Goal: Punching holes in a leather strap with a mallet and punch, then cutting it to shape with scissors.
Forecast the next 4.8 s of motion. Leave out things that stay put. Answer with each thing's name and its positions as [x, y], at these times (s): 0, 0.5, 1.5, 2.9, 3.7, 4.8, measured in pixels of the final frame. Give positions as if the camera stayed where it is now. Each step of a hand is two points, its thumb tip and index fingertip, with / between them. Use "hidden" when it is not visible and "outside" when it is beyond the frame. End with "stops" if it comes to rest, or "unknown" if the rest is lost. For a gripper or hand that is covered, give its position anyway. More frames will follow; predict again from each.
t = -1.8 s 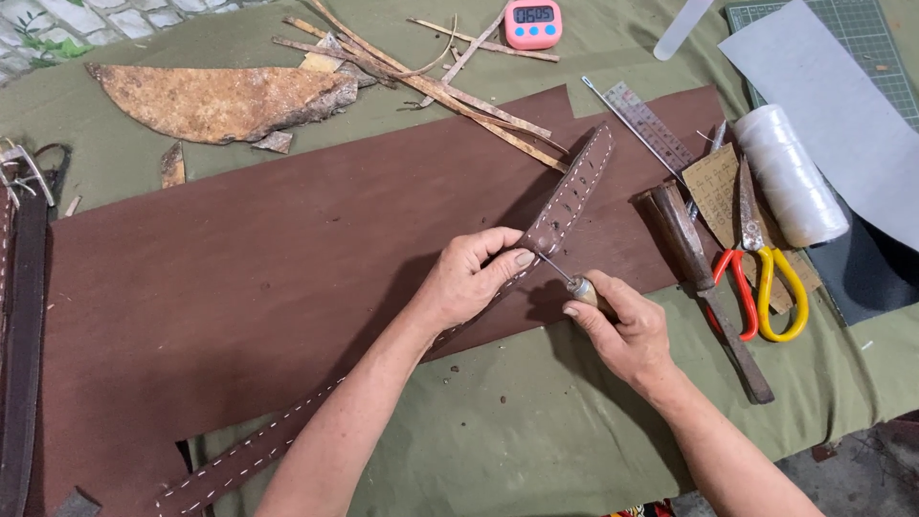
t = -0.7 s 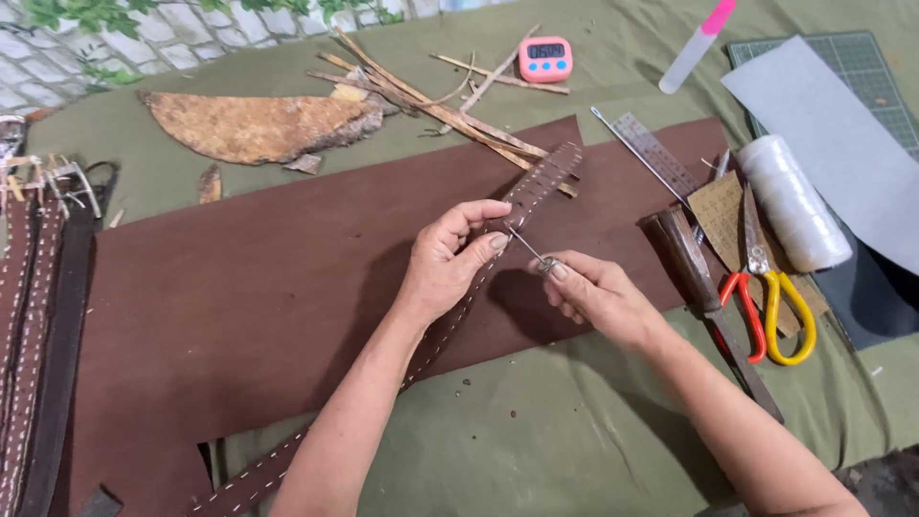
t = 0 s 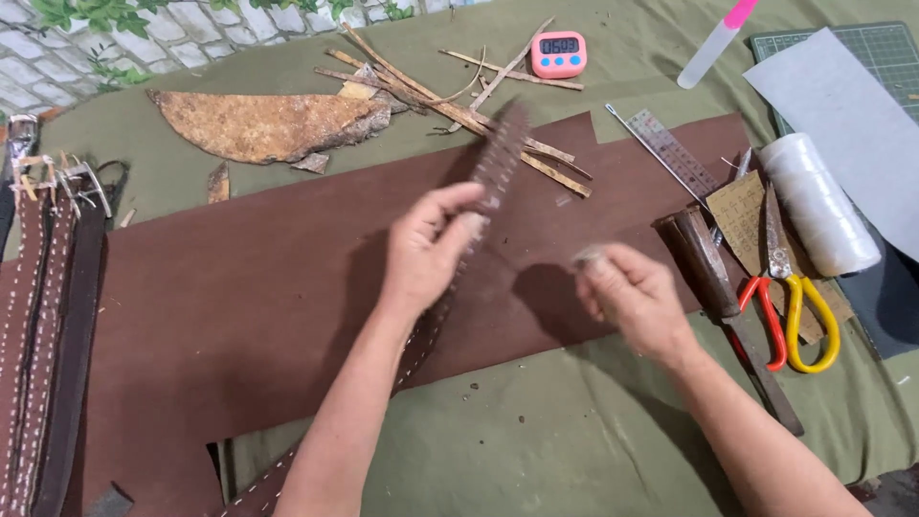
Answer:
brown leather strap with white stitching: [424, 336] [570, 269] [517, 301] [496, 306] stops
awl with light wooden handle: [589, 258] [658, 227] [513, 224] [529, 239] [562, 251] [528, 242]
chisel-like mallet with thick dark handle: [725, 312] [725, 312] [725, 312] [695, 260] [649, 223] [650, 303]
left hand: [476, 219]/[479, 188] [546, 288]/[545, 239] [522, 245]/[505, 210] [546, 251]/[528, 237] [577, 270]/[563, 241] [557, 256]/[526, 223]
right hand: [592, 254]/[573, 262] [611, 233]/[636, 245] [548, 302]/[546, 276] [672, 273]/[703, 228] [593, 280]/[606, 206] [596, 293]/[588, 244]

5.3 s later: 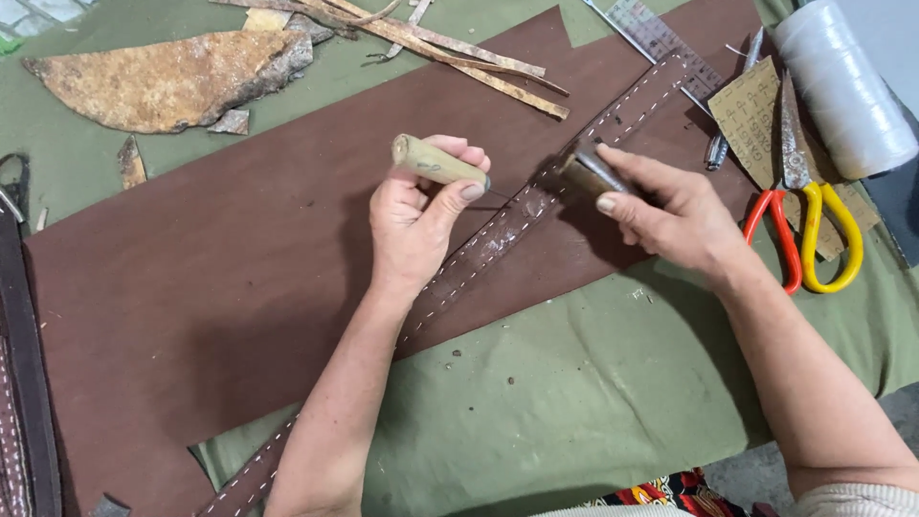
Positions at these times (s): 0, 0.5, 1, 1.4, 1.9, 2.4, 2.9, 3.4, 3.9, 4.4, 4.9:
awl with light wooden handle: [457, 171] [465, 175] [468, 179] [481, 195] [499, 214] [493, 205] [502, 199] [481, 173] stops
chisel-like mallet with thick dark handle: [632, 198] [634, 208] [636, 208] [641, 211] [791, 127] [688, 218] [629, 208] [616, 207] stops
left hand: [478, 179]/[463, 146] [486, 186]/[468, 152] [495, 192]/[469, 159] [517, 199]/[491, 180] [544, 215]/[519, 197] [526, 214]/[504, 174] [527, 215]/[524, 164] [508, 188]/[481, 145] [497, 187]/[475, 143] [500, 190]/[478, 148] [510, 188]/[469, 154]
right hand: [605, 204]/[600, 151] [590, 210]/[596, 151] [591, 211]/[597, 151] [596, 212]/[600, 154] [709, 186]/outside [568, 218]/[537, 124] [588, 209]/[580, 156] [582, 214]/[568, 164] stops

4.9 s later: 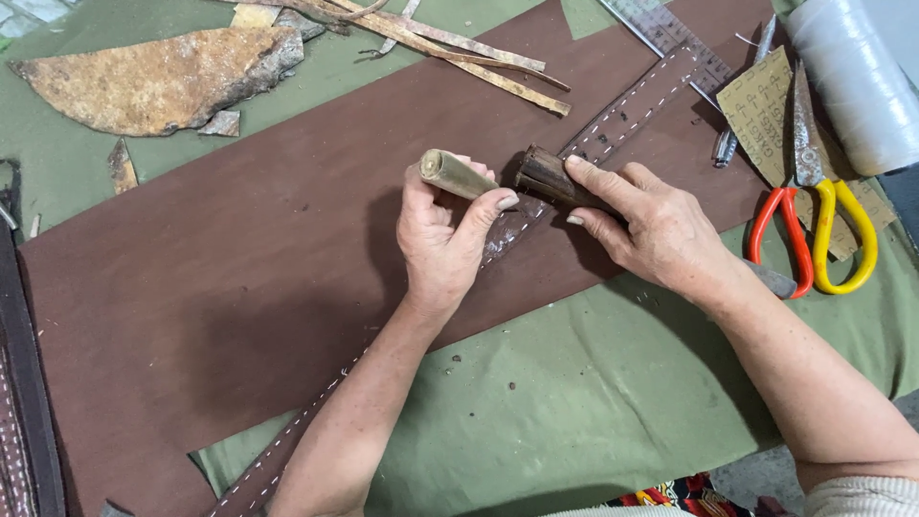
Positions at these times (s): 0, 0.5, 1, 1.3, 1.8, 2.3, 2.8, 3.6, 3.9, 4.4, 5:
brown leather strap with white stitching: [490, 250] [490, 250] [490, 250] [490, 250] [490, 250] [490, 250] [490, 250] [490, 250] [490, 250] [490, 250] [345, 394]
awl with light wooden handle: [471, 182] [491, 186] [510, 205] [508, 194] [444, 183] [426, 159] [474, 180] [528, 206] [535, 208] [520, 199] [556, 254]
chisel-like mallet with thick dark handle: [615, 211] [634, 188] [732, 172] [653, 163] [633, 213] [627, 226] [632, 222] [641, 219] [625, 191] [681, 158] [744, 240]
left hand: [507, 192]/[464, 157] [531, 192]/[494, 193] [550, 216]/[521, 189] [532, 210]/[514, 181] [478, 175]/[436, 167] [436, 164]/[413, 122] [487, 192]/[469, 144] [548, 225]/[537, 181] [545, 224]/[542, 211] [533, 220]/[528, 197] [542, 250]/[545, 225]
right hand: [582, 214]/[569, 161] [597, 208]/[598, 122] [651, 236]/outside [616, 180]/[615, 82] [603, 212]/[594, 162] [607, 230]/[591, 181] [606, 227]/[590, 176] [601, 220]/[592, 166] [597, 232]/[609, 186] [637, 181]/[653, 76] [588, 232]/[545, 207]

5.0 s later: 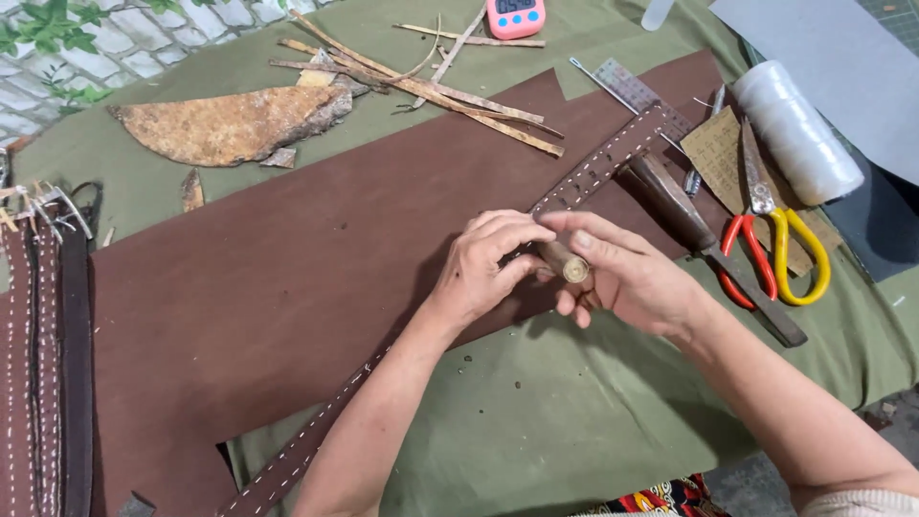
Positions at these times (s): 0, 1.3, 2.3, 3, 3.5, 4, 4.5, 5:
brown leather strap with white stitching: [391, 345] [467, 302] [465, 302] [466, 306] [463, 307] [471, 309] [463, 317] [475, 321]
awl with light wooden handle: [557, 258] [581, 278] [583, 282] [579, 275] [576, 276] [574, 282] [580, 283] [583, 282]
left hand: [546, 257]/[548, 236] [504, 224]/[515, 231] [507, 222]/[519, 223] [503, 228]/[516, 231] [503, 228]/[516, 234] [507, 232]/[515, 242] [512, 229]/[519, 248] [508, 224]/[522, 255]
right hand: [582, 236]/[547, 221] [580, 294]/[578, 257] [580, 287]/[577, 266] [576, 288]/[572, 260] [578, 291]/[576, 260] [579, 296]/[576, 265] [577, 297]/[579, 265] [580, 292]/[575, 273]

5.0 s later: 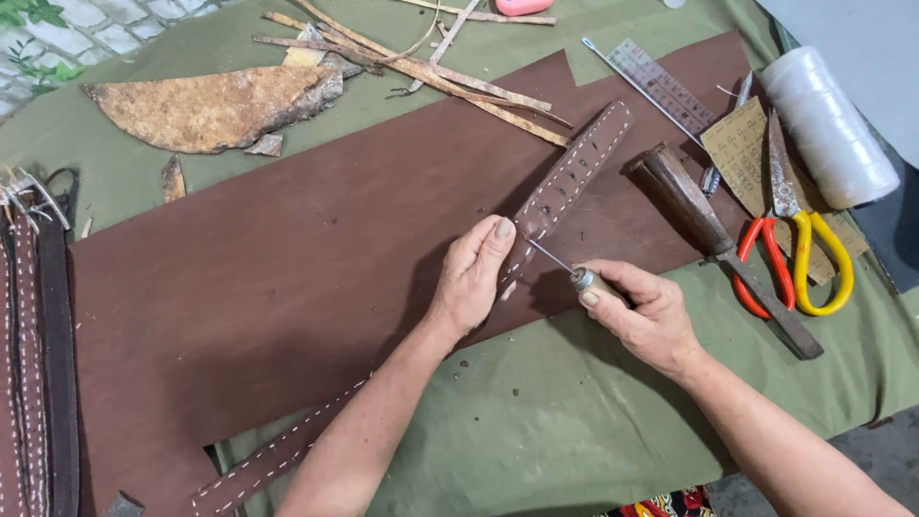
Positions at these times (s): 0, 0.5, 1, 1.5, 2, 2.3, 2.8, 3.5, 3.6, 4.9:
brown leather strap with white stitching: [471, 330] [513, 253] [443, 322] [464, 315] [466, 328] [448, 324] [436, 319] stops
awl with light wooden handle: [586, 280] [581, 277] [582, 281] [557, 290] stops
scissors with red and yellow handles: [785, 207] [785, 207] [785, 207] [785, 207] [786, 206] [911, 180] [567, 292] stops
left hand: [508, 223]/[523, 255] [505, 223]/[513, 233] [442, 195]/[461, 212] [482, 207]/[491, 218] [499, 228]/[504, 236] [484, 214]/[493, 224] [492, 231]/[483, 213] stops
right hand: [584, 294]/[579, 273] [577, 292]/[581, 271] [580, 299]/[590, 274] [753, 241]/[759, 231] [775, 264]/[817, 208] [853, 246]/outside [611, 304]/[549, 315] [610, 290]/[549, 327] [614, 290]/[552, 328] [594, 291]/[547, 322]

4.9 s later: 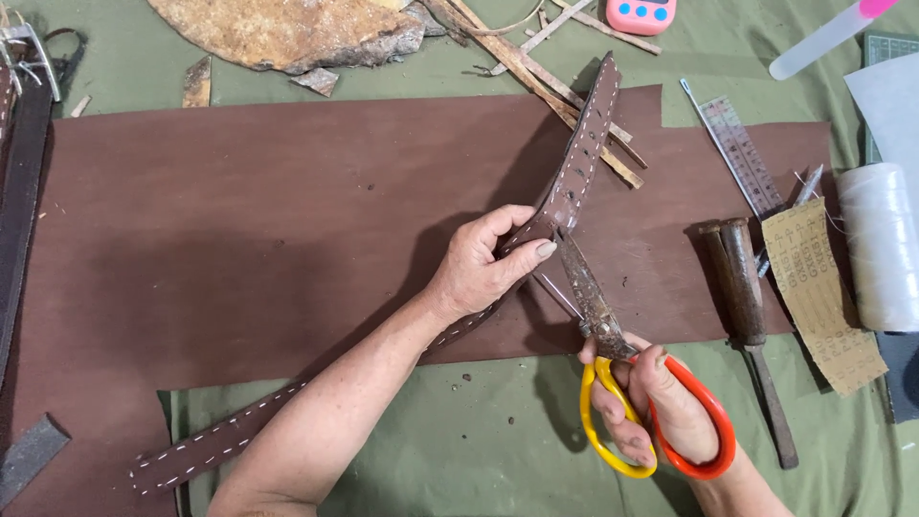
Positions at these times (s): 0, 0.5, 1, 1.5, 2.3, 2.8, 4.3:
left hand: [549, 248]/[547, 228] [548, 247]/[546, 225] [549, 247]/[546, 230] [548, 251]/[544, 228] [541, 258]/[535, 254] [539, 257]/[531, 255] [542, 259]/[545, 245]
right hand: [653, 348]/[581, 360] [665, 340]/[589, 367] [670, 341]/[586, 367] [666, 343]/[586, 362] [646, 351]/[581, 372] [640, 337]/[581, 375] [592, 366]/[573, 381]

